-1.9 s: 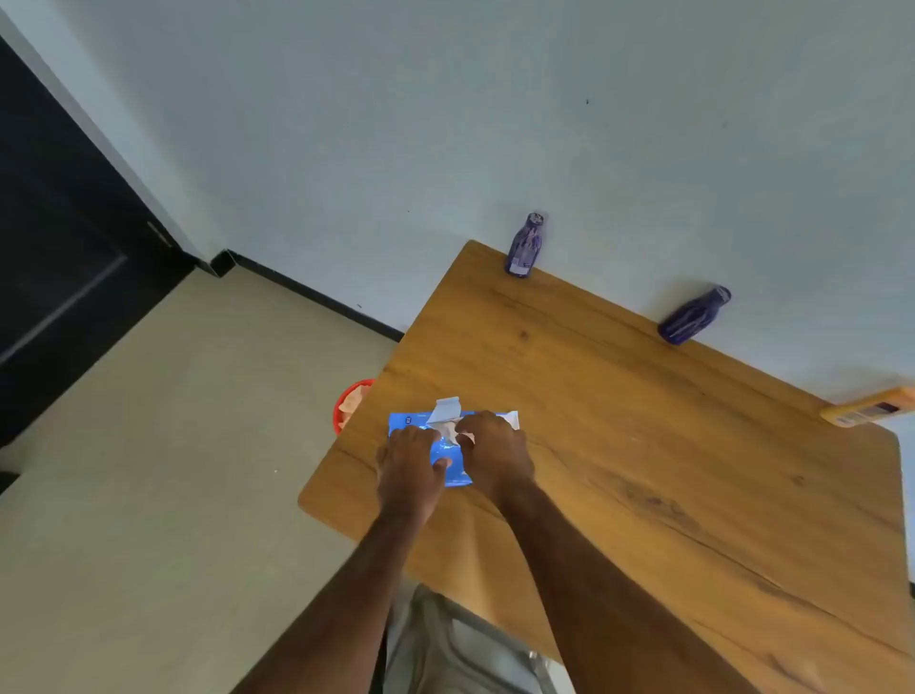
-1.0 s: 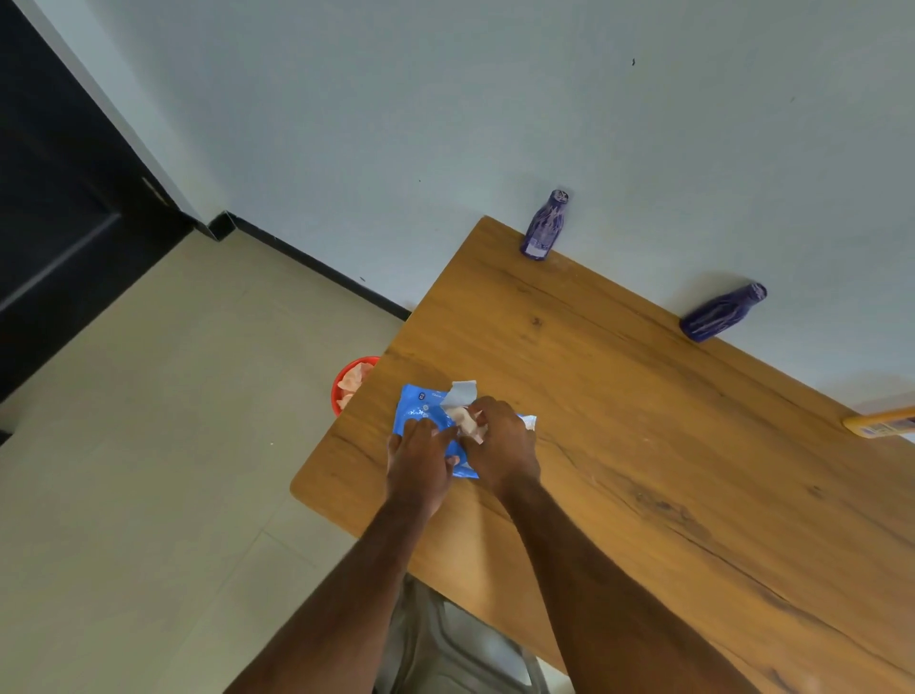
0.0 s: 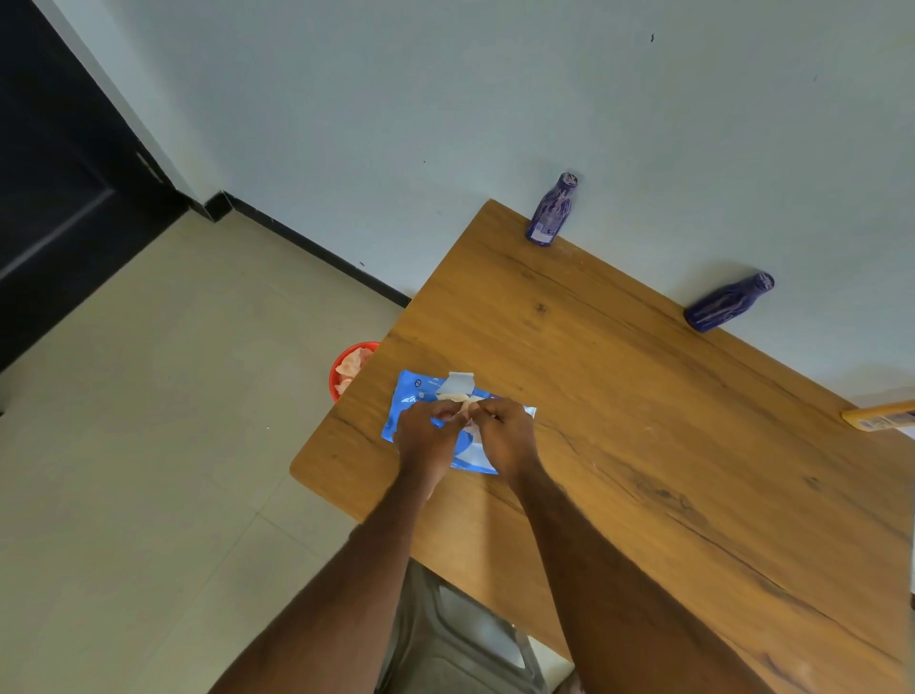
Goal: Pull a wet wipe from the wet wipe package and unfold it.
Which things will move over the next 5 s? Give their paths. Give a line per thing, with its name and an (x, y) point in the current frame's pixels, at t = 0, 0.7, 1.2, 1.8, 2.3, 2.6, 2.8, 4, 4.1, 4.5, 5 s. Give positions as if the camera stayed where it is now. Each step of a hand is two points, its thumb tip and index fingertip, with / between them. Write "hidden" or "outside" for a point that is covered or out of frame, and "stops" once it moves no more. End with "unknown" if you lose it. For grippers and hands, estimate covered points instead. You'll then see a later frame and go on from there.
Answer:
blue wet wipe package: (460, 432) (459, 435) (451, 437) (446, 450) stops
white wet wipe: (466, 409) (466, 408) (440, 414) (432, 408) (456, 395) (480, 403) (505, 403) (598, 472) (592, 488) (610, 487) (604, 467)
left hand: (469, 408)/(463, 407) (446, 420)/(451, 423) (415, 417)/(422, 414) (418, 381)/(431, 380) (442, 365)/(445, 370) (464, 394)/(468, 392) (479, 379)/(491, 383) (588, 441)/(601, 440) (598, 449)/(610, 446) (579, 450)/(583, 413) (580, 433)/(590, 415)
right hand: (476, 409)/(457, 417) (493, 402)/(490, 420) (482, 423)/(466, 406) (473, 414)/(466, 399) (475, 384)/(470, 392) (523, 392)/(503, 410) (537, 386)/(518, 386) (673, 493)/(675, 461) (628, 514)/(656, 470) (653, 490)/(659, 475) (633, 478)/(649, 463)

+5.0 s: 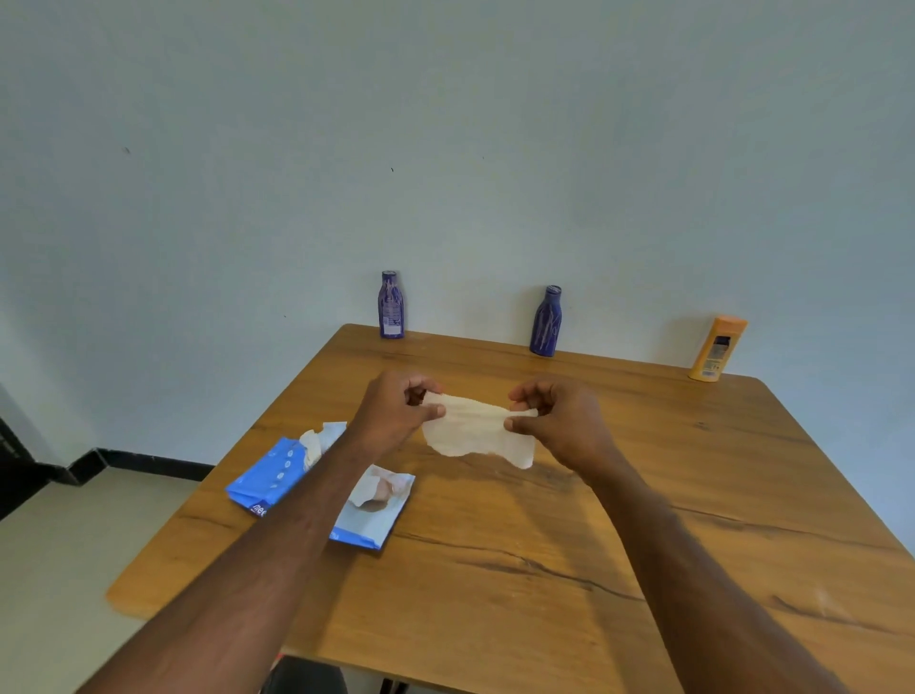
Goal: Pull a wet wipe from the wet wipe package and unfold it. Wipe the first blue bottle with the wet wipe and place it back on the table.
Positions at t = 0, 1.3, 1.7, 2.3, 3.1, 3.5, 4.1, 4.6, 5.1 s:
white wet wipe: (479, 429) (430, 339) (422, 333) (464, 346) (587, 470) (558, 439) (528, 444) (601, 485) (537, 419)
dark blue lotion bottle: (390, 306) (390, 306) (390, 306) (416, 301) (517, 497) (533, 494) (523, 489) (522, 482) (521, 482)
left hand: (444, 407)/(446, 387) (395, 308)/(376, 296) (394, 298)/(371, 285) (426, 297)/(413, 286) (534, 504)/(526, 467) (552, 501)/(546, 466) (541, 490)/(539, 465) (538, 481)/(532, 448) (534, 482)/(529, 451)
right hand: (505, 422)/(509, 398) (438, 315)/(433, 323) (436, 308)/(439, 304) (480, 330)/(480, 327) (603, 455)/(578, 456) (571, 462)/(553, 491) (562, 462)/(539, 463) (638, 458)/(609, 447) (559, 445)/(536, 460)

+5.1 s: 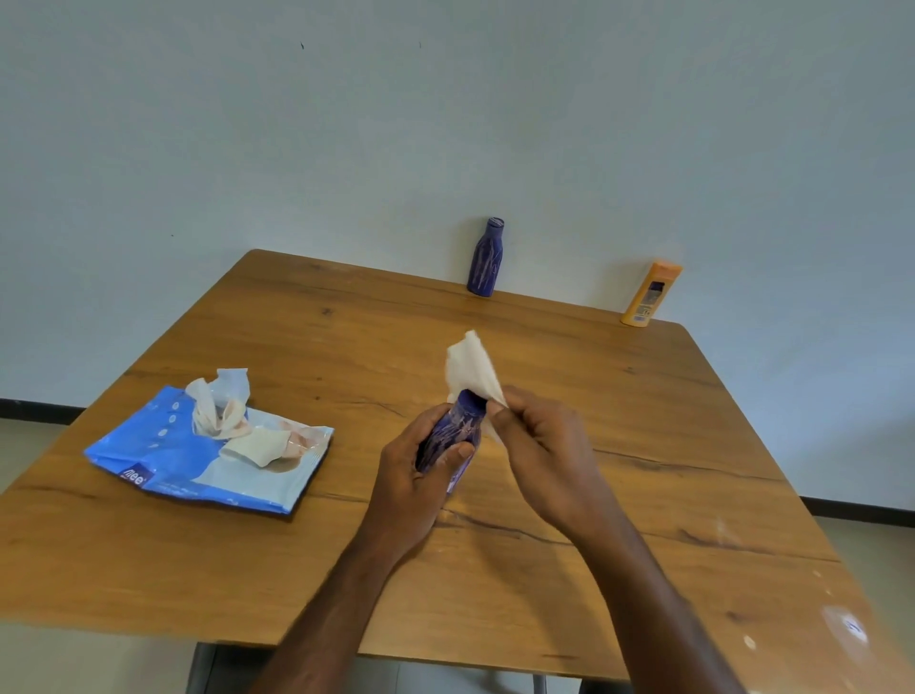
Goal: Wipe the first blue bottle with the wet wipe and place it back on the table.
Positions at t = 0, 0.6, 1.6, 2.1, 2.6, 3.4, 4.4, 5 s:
white wet wipe: (473, 369) (511, 397) (442, 383) (499, 411) (499, 402) (538, 423) (512, 403) (519, 423)
dark blue lotion bottle: (452, 435) (442, 439) (439, 443) (445, 472) (456, 450) (442, 453) (469, 462) (469, 453)
left hand: (466, 436)/(462, 402) (457, 438)/(454, 411) (450, 436)/(444, 402) (457, 447)/(440, 410) (476, 458)/(462, 404) (468, 445)/(443, 405) (502, 481)/(465, 408) (502, 473)/(466, 406)
right hand: (495, 398)/(469, 414) (551, 382)/(513, 369) (482, 384)/(451, 393) (504, 407)/(480, 407) (492, 410)/(472, 438) (572, 400)/(552, 388) (512, 406)/(486, 398) (520, 417)/(495, 409)

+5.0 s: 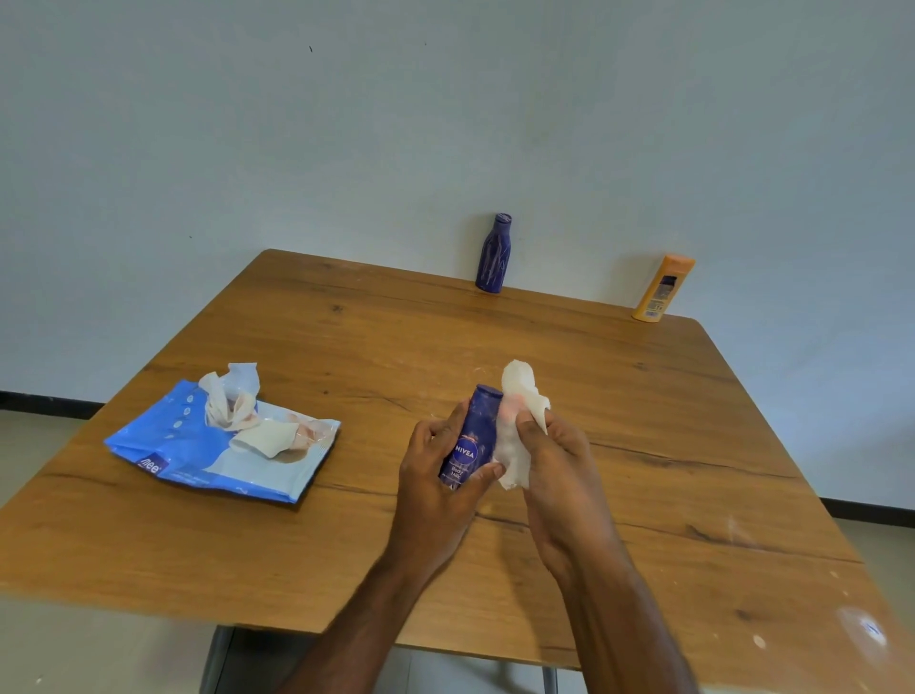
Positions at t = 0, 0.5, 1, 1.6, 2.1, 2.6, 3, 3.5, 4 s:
white wet wipe: (519, 415) (530, 428) (489, 389) (495, 399) (521, 412) (541, 431) (546, 386) (490, 388) (470, 413)
dark blue lotion bottle: (470, 445) (441, 457) (450, 460) (453, 442) (479, 439) (426, 441) (454, 459) stops
left hand: (504, 466)/(468, 399) (467, 452)/(449, 426) (447, 440)/(460, 414) (467, 438)/(458, 397) (493, 453)/(468, 395) (413, 412)/(441, 407) (445, 427)/(462, 423) (445, 433)/(466, 426) (439, 433)/(461, 432)
right hand: (520, 410)/(496, 401) (555, 411)/(535, 400) (488, 385)/(460, 404) (494, 401)/(463, 406) (527, 410)/(501, 401) (564, 415)/(552, 401) (523, 430)/(508, 427) (483, 425)/(472, 453) (483, 443)/(459, 440)

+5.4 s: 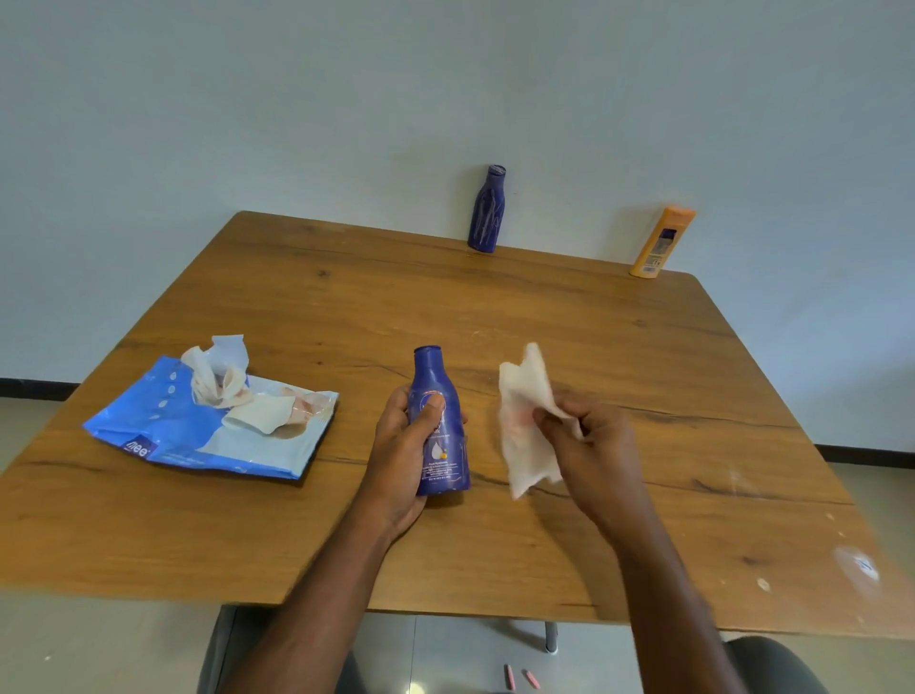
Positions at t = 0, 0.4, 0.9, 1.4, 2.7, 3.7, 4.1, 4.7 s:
white wet wipe: (528, 419) (535, 391) (513, 432) (542, 410) (445, 399) (429, 367) (440, 369) (448, 400)
left hand: (443, 401)/(443, 388) (449, 398)/(449, 386) (496, 430)/(467, 394) (416, 366)/(462, 390) (415, 393)/(441, 401) (422, 399)/(452, 387) (425, 399)/(456, 390) (433, 398)/(458, 394)
right hand: (540, 417)/(520, 406) (558, 384)/(543, 369) (533, 404)/(525, 396) (570, 391)/(540, 405) (468, 456)/(442, 400) (450, 419)/(431, 368) (461, 418)/(452, 366) (468, 460)/(443, 404)

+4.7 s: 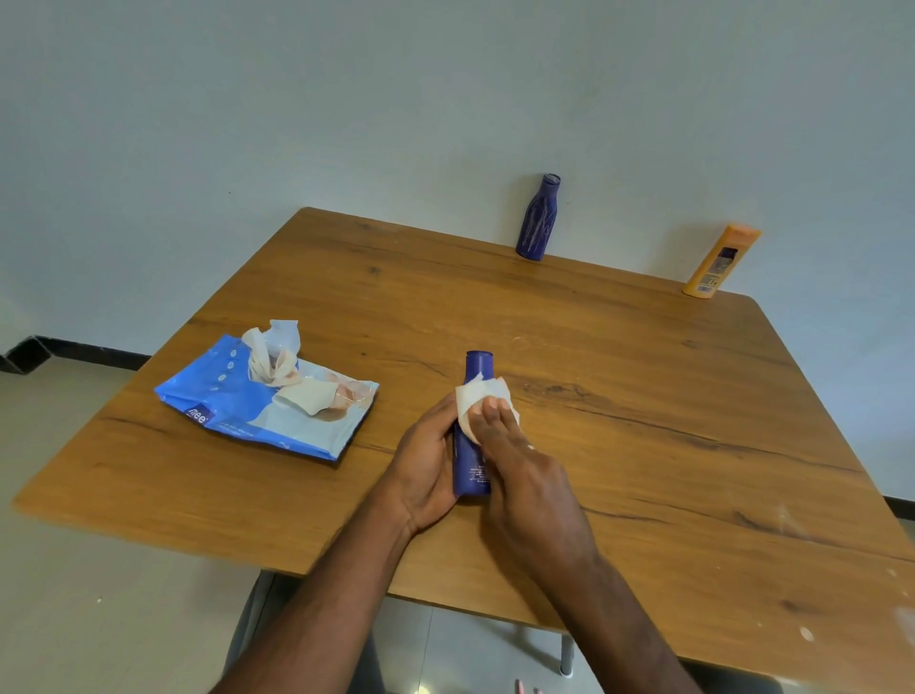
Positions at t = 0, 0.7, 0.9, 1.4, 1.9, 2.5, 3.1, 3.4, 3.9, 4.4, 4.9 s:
white wet wipe: (483, 401) (483, 372) (475, 383) (480, 379) (481, 388) (479, 418) (479, 454) (491, 431) (491, 434) (502, 394) (506, 351)
dark blue lotion bottle: (472, 432) (473, 429) (460, 432) (457, 431) (461, 432) (469, 414) (475, 417) (470, 422) (472, 420) (480, 425) (481, 436)
left hand: (469, 398)/(494, 396) (465, 398)/(497, 394) (464, 398)/(499, 399) (462, 397)/(497, 398) (465, 399)/(499, 401) (460, 396)/(497, 408) (454, 395)/(492, 406) (453, 395)/(490, 404) (453, 395)/(490, 402) (472, 397)/(503, 396) (482, 398)/(510, 381)
right hand: (498, 462)/(478, 404) (496, 428)/(485, 376) (477, 441)/(457, 385) (474, 430)/(459, 378) (477, 448)/(461, 392) (476, 485)/(453, 422) (480, 521)/(455, 461) (493, 490)/(479, 434) (489, 496)/(472, 435) (506, 451)/(496, 393) (502, 398)/(497, 350)

